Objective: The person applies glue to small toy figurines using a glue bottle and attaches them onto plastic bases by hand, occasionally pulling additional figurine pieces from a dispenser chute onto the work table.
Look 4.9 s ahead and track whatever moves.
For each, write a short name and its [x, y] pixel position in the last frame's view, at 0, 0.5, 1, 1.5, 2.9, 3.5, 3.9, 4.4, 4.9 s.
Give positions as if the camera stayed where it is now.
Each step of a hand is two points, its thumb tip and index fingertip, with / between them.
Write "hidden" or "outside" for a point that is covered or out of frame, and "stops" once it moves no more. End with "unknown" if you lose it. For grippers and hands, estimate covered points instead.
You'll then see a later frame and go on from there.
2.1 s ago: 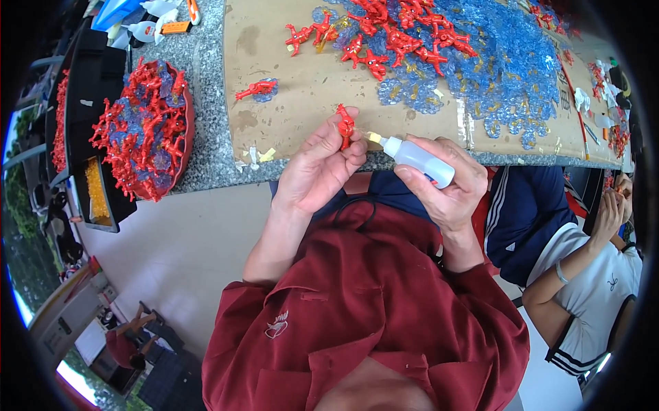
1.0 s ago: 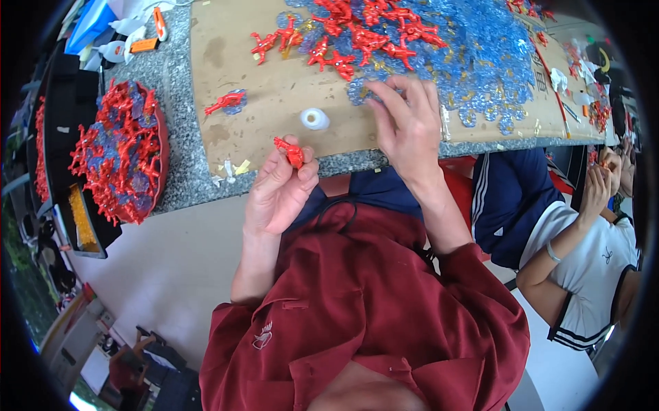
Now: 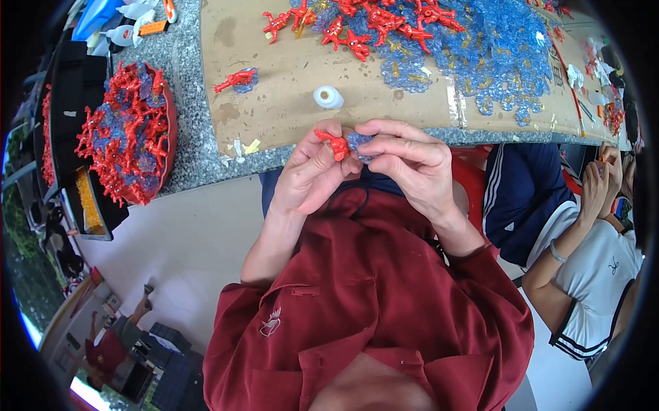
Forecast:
white glue bottle: [328, 98] [328, 98] [328, 98] [328, 98] [328, 98] [360, 98] [436, 119] [414, 144] [416, 145]
red toy figurine: [334, 144] [346, 156] [354, 157] [354, 154] [327, 175] [235, 112] stops
translucent blue plastic base: [360, 145] [374, 165] [381, 162] [376, 164] [346, 184] [279, 134] [243, 109] stops
red toy figurine: [357, 44] [357, 44] [357, 44] [357, 44] [357, 44] [357, 44] [356, 62] [330, 119] [334, 119]
left hand: [324, 146]/[336, 131] [341, 159]/[341, 147] [349, 158]/[347, 148] [350, 155]/[349, 146] [327, 176]/[324, 173] [320, 88]/[310, 63] [362, 72]/[352, 56] [309, 113]/[324, 120] [314, 113]/[336, 110]
right hand: [368, 166]/[362, 141] [383, 161]/[375, 148] [389, 162]/[381, 145] [385, 164]/[380, 148] [351, 190]/[354, 163] [351, 111]/[360, 86] [404, 128]/[422, 100] [383, 157]/[402, 121] [387, 157]/[403, 121]

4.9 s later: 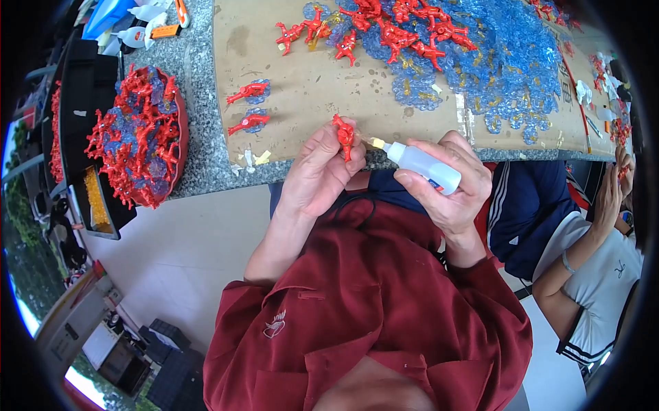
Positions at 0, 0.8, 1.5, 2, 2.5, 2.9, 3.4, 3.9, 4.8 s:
white glue bottle: [424, 166] [428, 166] [422, 179] [367, 118] [335, 103] stops
red toy figurine: [345, 136] [344, 138] [347, 138] [326, 154] [349, 159] [404, 150] [385, 154] [388, 155] [381, 167]
translucent blue plastic base: hidden hidden hidden [426, 95] [426, 95] [426, 142] [412, 165] [408, 168] [398, 183]
left hand: [325, 128]/[347, 125] [326, 129]/[352, 123] [327, 130]/[355, 122] [312, 156]/[322, 142] [331, 158]/[341, 146] [384, 151]/[397, 136] [375, 159]/[380, 140] [380, 158]/[382, 142] [376, 176]/[374, 156]
right hand: [395, 176]/[413, 141] [398, 177]/[415, 142] [394, 188]/[410, 153] [362, 130]/[366, 104] [430, 109]/[438, 90] [429, 151]/[432, 131] [417, 170]/[416, 151] [417, 169]/[415, 152] [397, 186]/[403, 168]

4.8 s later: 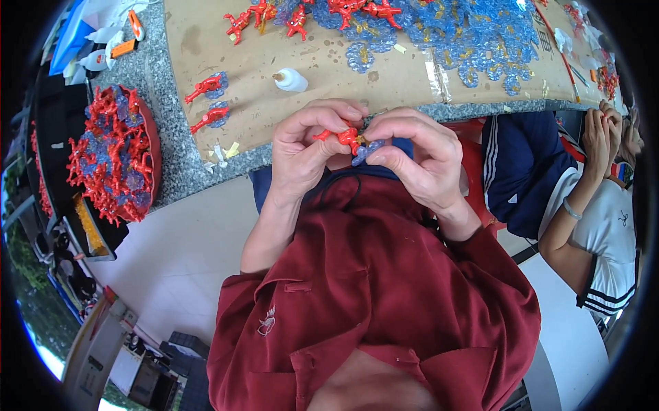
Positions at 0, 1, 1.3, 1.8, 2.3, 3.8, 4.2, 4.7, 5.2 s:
white glue bottle: [290, 80] [290, 80] [290, 80] [389, 89] [394, 86] [399, 137] [398, 139] [350, 93] [332, 87]
red toy figurine: [345, 137] [300, 135] [245, 93] [237, 98] stops
translucent blue plastic base: [368, 151] [323, 133] [290, 117] [243, 98] stops
red toy figurine: [297, 22] [297, 22] [297, 22] [303, 28] [343, 96] [314, 117] [318, 117] [294, 130] [311, 128]
left hand: [346, 149]/[341, 128] [305, 141]/[300, 123] [255, 101]/[244, 80] [308, 51]/[303, 37] [339, 121]/[329, 104] [296, 117]/[316, 107] [301, 118]/[320, 102] [278, 133]/[296, 115] [296, 135]/[310, 116]
right hand: [370, 155]/[372, 135] [357, 133]/[356, 103] [304, 95]/[303, 62] [376, 100]/[386, 75] [363, 91]/[374, 74] [376, 149]/[389, 113] [378, 151]/[387, 115] [350, 104]/[354, 79] [382, 68]/[373, 52]

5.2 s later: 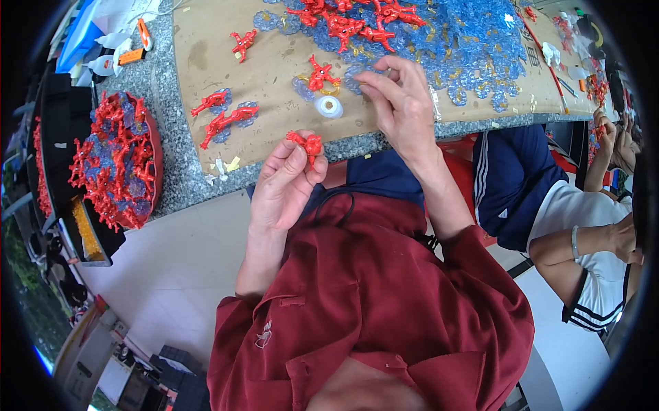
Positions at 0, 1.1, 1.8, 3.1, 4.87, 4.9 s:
red toy figurine: [308, 145] [340, 157] [353, 165] [337, 178] [269, 152] [267, 151]
translucent blue plastic base: [355, 79] [376, 161] [374, 172] [355, 191] [290, 146] [287, 144]
left hand: [294, 151]/[307, 133] [330, 161]/[336, 143] [342, 165]/[345, 153] [345, 180]/[344, 172] [277, 153]/[268, 138] [274, 153]/[264, 139]
right hand: [375, 88]/[367, 73] [382, 167]/[377, 144] [380, 170]/[374, 152] [354, 195]/[362, 177] [449, 33]/[443, 13] [425, 66]/[421, 40]

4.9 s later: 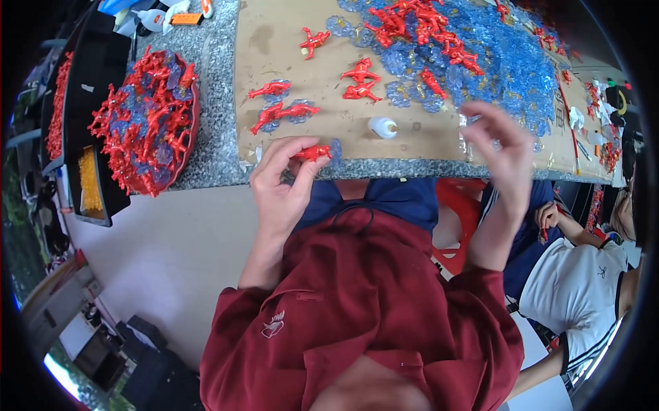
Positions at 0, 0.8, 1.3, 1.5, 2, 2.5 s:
white glue bottle: [383, 127] [383, 127] [429, 144] [418, 136] [431, 143] [419, 151]
red toy figurine: [299, 110] [285, 72] stops
translucent blue plastic base: [302, 111] [294, 76] stops
red toy figurine: [313, 153] [283, 94] [272, 95] stops
translucent blue plastic base: [335, 152] [299, 116] [277, 95] stops
red toy figurine: [361, 91] [361, 91] [352, 92] [354, 100] [351, 123] [370, 159]
left hand: [318, 157]/[314, 141] [292, 105]/[282, 82] [355, 107]/[349, 91] [357, 109]/[351, 93] [362, 134]/[354, 118] [363, 164]/[361, 138]
right hand: [476, 115]/[478, 91] [372, 134]/[382, 111] [408, 145]/[420, 122] [395, 141]/[412, 115] [409, 142]/[417, 124] [393, 152]/[399, 131]

